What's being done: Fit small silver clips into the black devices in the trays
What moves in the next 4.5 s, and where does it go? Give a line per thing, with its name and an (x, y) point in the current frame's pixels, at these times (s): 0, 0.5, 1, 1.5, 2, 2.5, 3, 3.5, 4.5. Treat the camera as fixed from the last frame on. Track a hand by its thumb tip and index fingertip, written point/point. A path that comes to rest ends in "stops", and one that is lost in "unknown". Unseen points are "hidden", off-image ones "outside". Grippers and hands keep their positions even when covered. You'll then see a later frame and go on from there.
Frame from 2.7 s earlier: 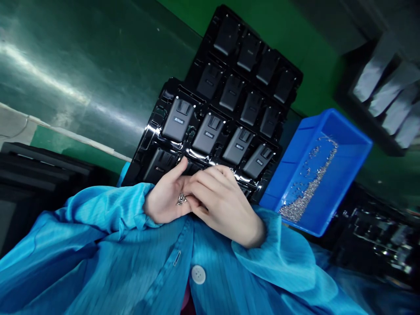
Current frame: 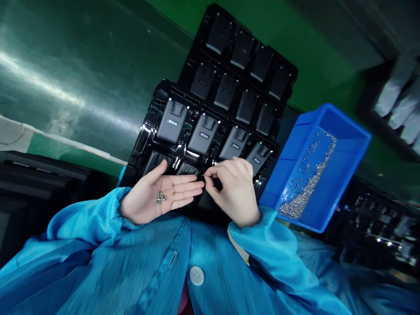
handful of small silver clips: (160, 199) (156, 197) (157, 197) (164, 199) (161, 200) (155, 200) (153, 201) (150, 199) (152, 190)
left hand: (167, 160)/(199, 178) (162, 160)/(192, 176) (160, 159)/(194, 176) (163, 158)/(200, 175) (164, 159)/(189, 182) (161, 162)/(193, 181) (159, 163)/(191, 183) (153, 160)/(190, 176) (140, 149)/(185, 154)
right hand: (211, 173)/(208, 178) (203, 167)/(201, 171) (205, 181)/(200, 173) (168, 190)/(169, 193) (175, 189)/(174, 193) (186, 159)/(187, 164) (180, 167)/(183, 173) (192, 178)/(181, 170) (159, 188)/(157, 192)

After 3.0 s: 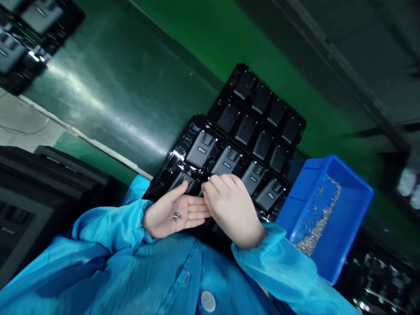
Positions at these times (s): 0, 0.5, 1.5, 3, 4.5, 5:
handful of small silver clips: (177, 216) (173, 214) (179, 206) (151, 209) (164, 204) (166, 204)
left hand: (186, 180)/(215, 205) (182, 177)/(214, 198) (173, 165)/(214, 177) (154, 171)/(186, 182) (156, 165)/(196, 171) (156, 165)/(197, 168)
right hand: (204, 187)/(206, 194) (216, 201)/(207, 191) (187, 205)/(186, 209) (201, 187)/(197, 182) (171, 201)/(171, 203) (172, 199)/(173, 204)

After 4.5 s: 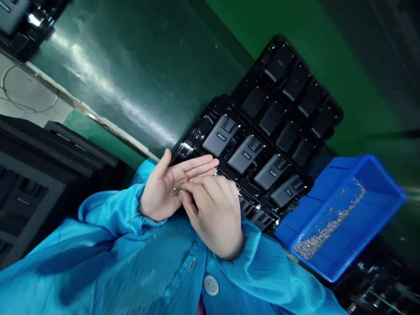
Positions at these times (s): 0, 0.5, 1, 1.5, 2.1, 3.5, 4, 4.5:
black plastic tray of eight devices: (234, 180) (234, 180) (234, 180) (234, 180) (234, 180) (242, 193) (239, 181) (228, 189)
handful of small silver clips: (177, 190) (178, 190) (166, 194) (160, 197) (161, 196) hidden hidden hidden
left hand: (169, 149)/(215, 158) (170, 149)/(215, 155) (163, 153)/(201, 161) (161, 159)/(196, 170) (160, 158)/(196, 168) (165, 132)/(163, 144) (176, 150)/(168, 151) (195, 147)/(175, 150)
right hand: (184, 187)/(183, 190) (184, 185)/(185, 191) (199, 181)/(193, 182) (200, 157)/(200, 159) (199, 169)/(190, 158) unknown

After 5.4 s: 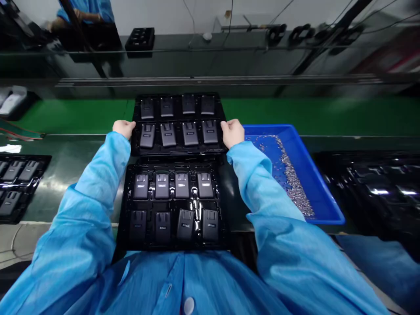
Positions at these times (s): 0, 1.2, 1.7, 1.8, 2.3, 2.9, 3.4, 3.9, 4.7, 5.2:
black plastic tray of eight devices: (178, 124) (182, 139) (179, 140) stops
handful of small silver clips: hidden hidden hidden hidden hidden (171, 216) (175, 217) (190, 216) stops
right hand: (221, 120)/(224, 126) (216, 142)/(220, 143) (217, 145)/(217, 147) (217, 146)/(217, 147) (225, 140)/(224, 140) (178, 209)/(175, 212) (177, 211)/(176, 214) (218, 176)/(216, 178) (212, 179)/(209, 178) (214, 183)/(207, 177)

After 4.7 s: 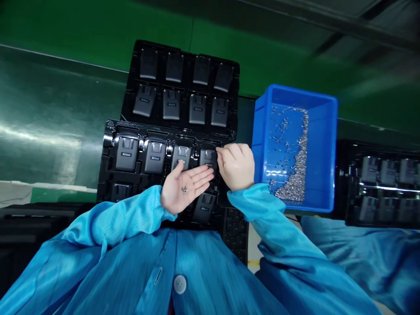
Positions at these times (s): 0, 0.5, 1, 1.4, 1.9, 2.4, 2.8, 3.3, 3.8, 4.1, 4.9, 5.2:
left hand: (182, 161)/(209, 167) (180, 160)/(208, 166) (176, 158)/(208, 166) (176, 160)/(209, 166) (177, 160)/(209, 166) (177, 161)/(209, 163) (197, 175)/(208, 174) (198, 178)/(197, 180) (200, 175)/(204, 175) (200, 173)/(204, 175) (201, 172)/(202, 175) (200, 175)/(207, 169)
right hand: (219, 152)/(215, 150) (220, 157)/(212, 148) (206, 175)/(201, 171) (188, 188)/(188, 191) (187, 187)/(185, 190) (189, 184)/(189, 189) (201, 174)/(200, 175) (204, 177)/(200, 178) (205, 173)/(203, 174) (204, 174)/(204, 177) (206, 173)/(206, 177) (211, 150)/(210, 154)

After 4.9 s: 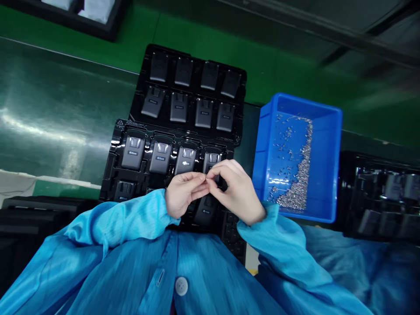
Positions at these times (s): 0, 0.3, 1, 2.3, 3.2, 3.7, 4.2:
black foam tray with white pouches: (71, 13) (71, 13) (71, 13) (71, 13) (71, 13) outside outside
left hand: (206, 174)/(207, 177) (204, 177)/(211, 172) (203, 174)/(211, 171) (167, 159)/(191, 162) (173, 160)/(186, 161) unknown
right hand: (211, 175)/(211, 179) (216, 153)/(215, 157) (213, 157)/(206, 155) (204, 151)/(202, 152) (210, 156)/(202, 147) (232, 138)/(231, 128) (241, 137)/(240, 128)

